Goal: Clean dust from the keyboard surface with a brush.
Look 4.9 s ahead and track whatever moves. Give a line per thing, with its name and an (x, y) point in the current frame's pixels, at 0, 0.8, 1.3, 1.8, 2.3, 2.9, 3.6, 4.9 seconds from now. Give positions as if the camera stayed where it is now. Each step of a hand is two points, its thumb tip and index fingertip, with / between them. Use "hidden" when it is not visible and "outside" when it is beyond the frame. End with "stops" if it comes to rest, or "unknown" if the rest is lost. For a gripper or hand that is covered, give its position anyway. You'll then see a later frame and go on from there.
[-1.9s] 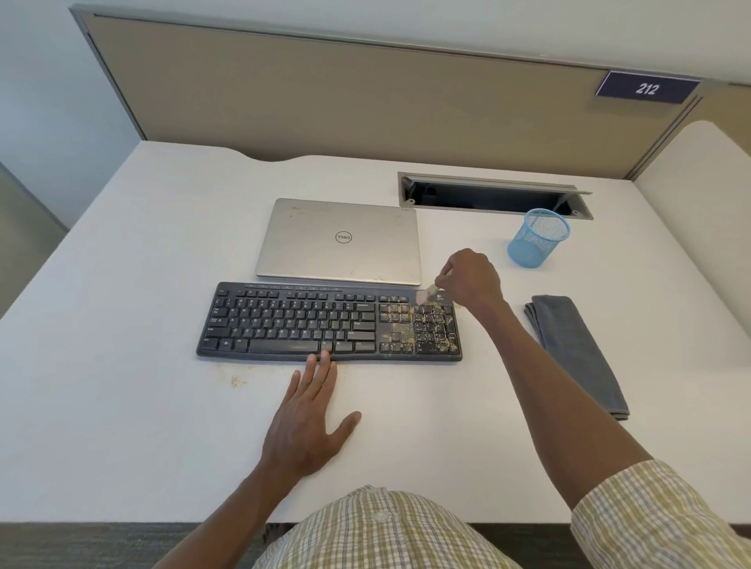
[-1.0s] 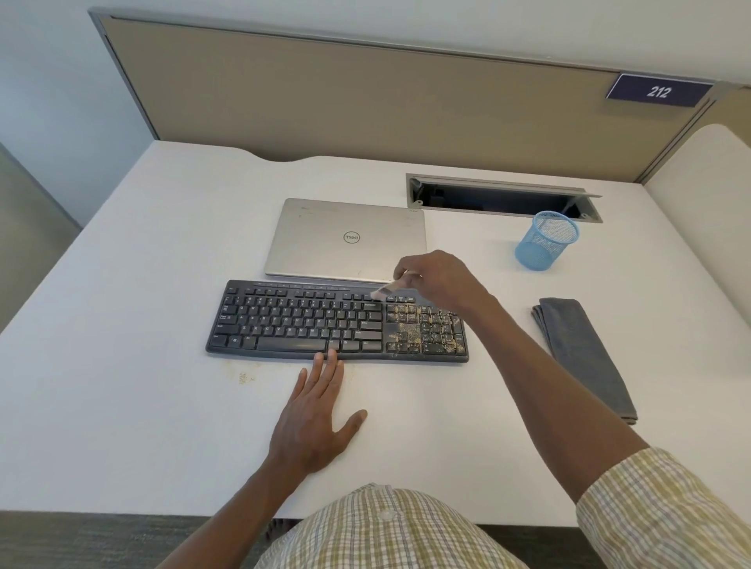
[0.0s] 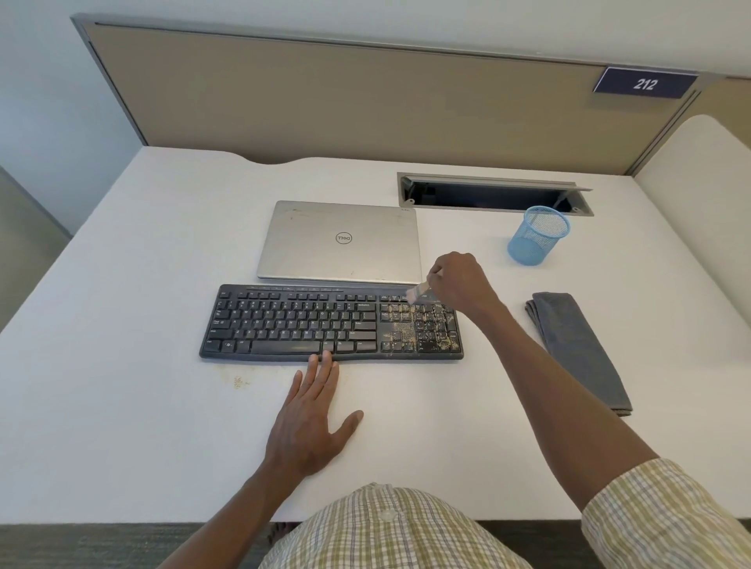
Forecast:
small cleaning brush: (420, 290) (458, 294) (431, 285) (436, 286) (406, 287) (407, 296) (393, 288) (385, 286)
right hand: (439, 274)/(435, 281) (478, 279)/(480, 285) (454, 270)/(451, 277) (456, 270)/(456, 279) (424, 276)/(422, 285) (422, 279)/(420, 284) (408, 274)/(408, 279) (400, 271)/(395, 280)

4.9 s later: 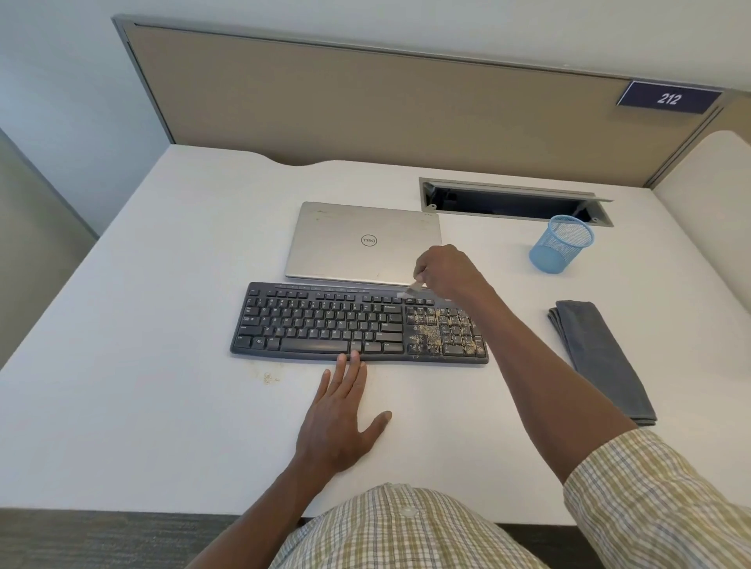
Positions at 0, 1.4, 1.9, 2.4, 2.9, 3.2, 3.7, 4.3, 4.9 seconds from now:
small cleaning brush: (413, 289) (420, 288) (441, 289) (442, 287) (428, 288) (421, 295) (414, 296) (427, 303) (422, 297)
right hand: (429, 274)/(424, 283) (431, 272)/(427, 278) (449, 272)/(447, 278) (464, 279)/(462, 287) (451, 278)/(449, 287) (442, 280)/(441, 290) (430, 281)/(423, 290) (449, 287)/(448, 299) (445, 284)/(441, 292)

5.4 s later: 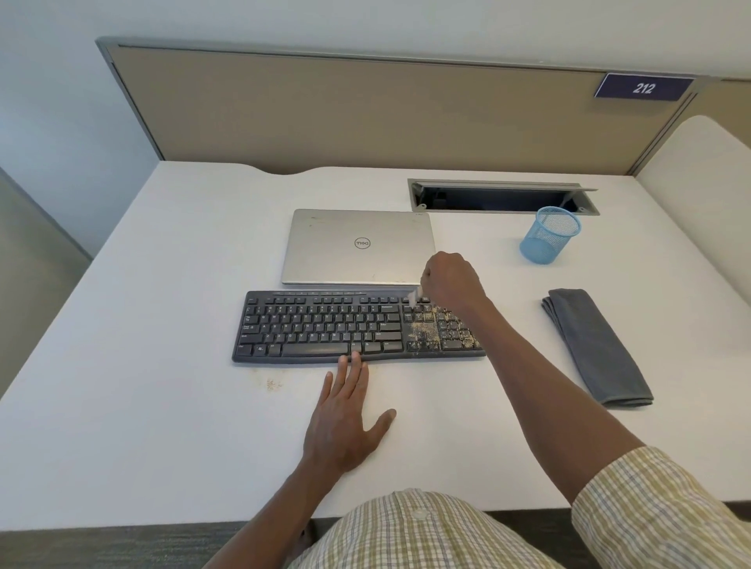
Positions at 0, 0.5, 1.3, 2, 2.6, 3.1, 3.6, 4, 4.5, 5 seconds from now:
small cleaning brush: (417, 293) (429, 298) (430, 301) (440, 294) (412, 289) (407, 297) (421, 299) (406, 299) (427, 303) (420, 298)
right hand: (440, 280)/(434, 288) (448, 281)/(445, 286) (448, 282)/(443, 289) (461, 281)/(457, 287) (434, 273)/(430, 283) (429, 282)/(425, 290) (426, 276)/(420, 280) (414, 280)/(411, 287) (435, 279)/(427, 284) (430, 280)/(424, 286)

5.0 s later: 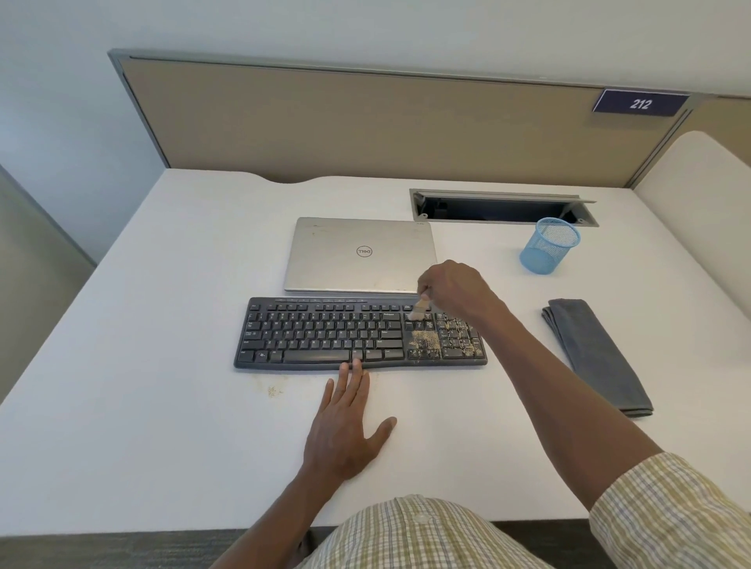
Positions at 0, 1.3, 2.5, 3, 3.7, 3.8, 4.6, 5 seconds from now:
small cleaning brush: (421, 306) (445, 308) (434, 312) (423, 321) (411, 319) (416, 326) (428, 327) (443, 323)
right hand: (431, 289)/(425, 294) (457, 302)/(458, 312) (459, 302)/(453, 313) (447, 306)/(442, 316) (440, 307)/(436, 315) (441, 311)/(441, 321) (450, 315)/(450, 323) (466, 310)/(463, 318)

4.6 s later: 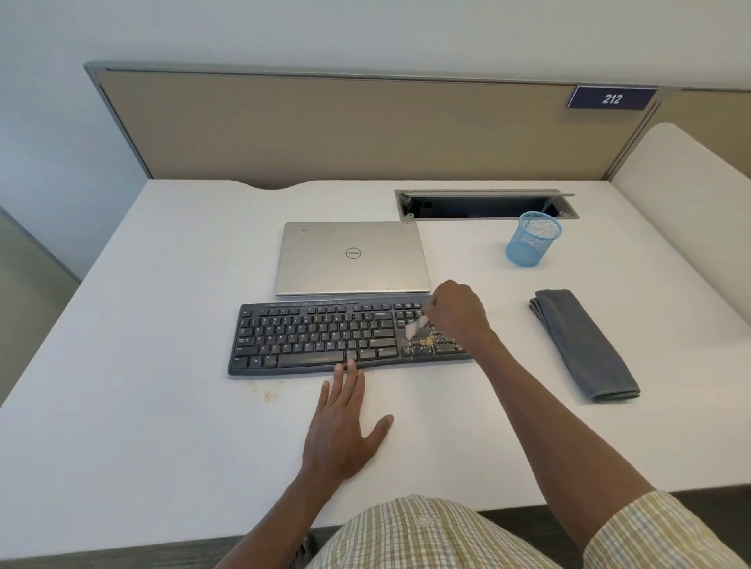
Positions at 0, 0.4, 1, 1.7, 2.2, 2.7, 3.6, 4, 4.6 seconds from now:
small cleaning brush: (419, 324) (433, 319) (437, 318) (440, 334) (434, 327) (424, 309) (423, 315) (417, 310) (414, 320)
right hand: (440, 311)/(441, 318) (456, 304)/(453, 312) (463, 306)/(461, 315) (462, 320)/(465, 327) (455, 315)/(457, 330) (443, 300)/(437, 309) (442, 295)/(438, 300) (434, 289)/(434, 295) (430, 297)/(430, 300)

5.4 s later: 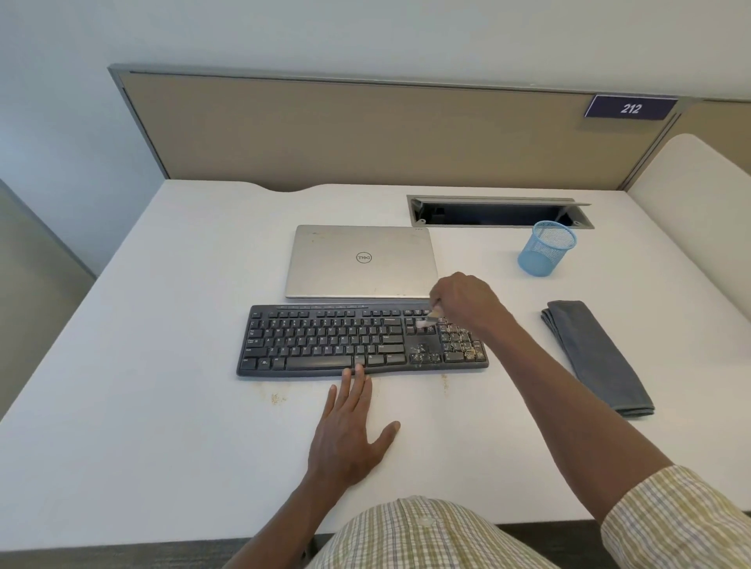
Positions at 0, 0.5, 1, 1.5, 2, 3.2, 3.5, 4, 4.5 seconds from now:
small cleaning brush: (432, 316) (448, 312) (413, 310) (410, 325) (435, 305) (419, 333) (422, 340) (430, 350) (437, 347)
right hand: (445, 296)/(438, 299) (452, 299)/(457, 300) (434, 290)/(432, 297) (431, 306)/(427, 310) (451, 297)/(454, 305) (440, 320)/(440, 326) (441, 322)/(442, 332) (456, 332)/(456, 342) (460, 330)/(459, 337)

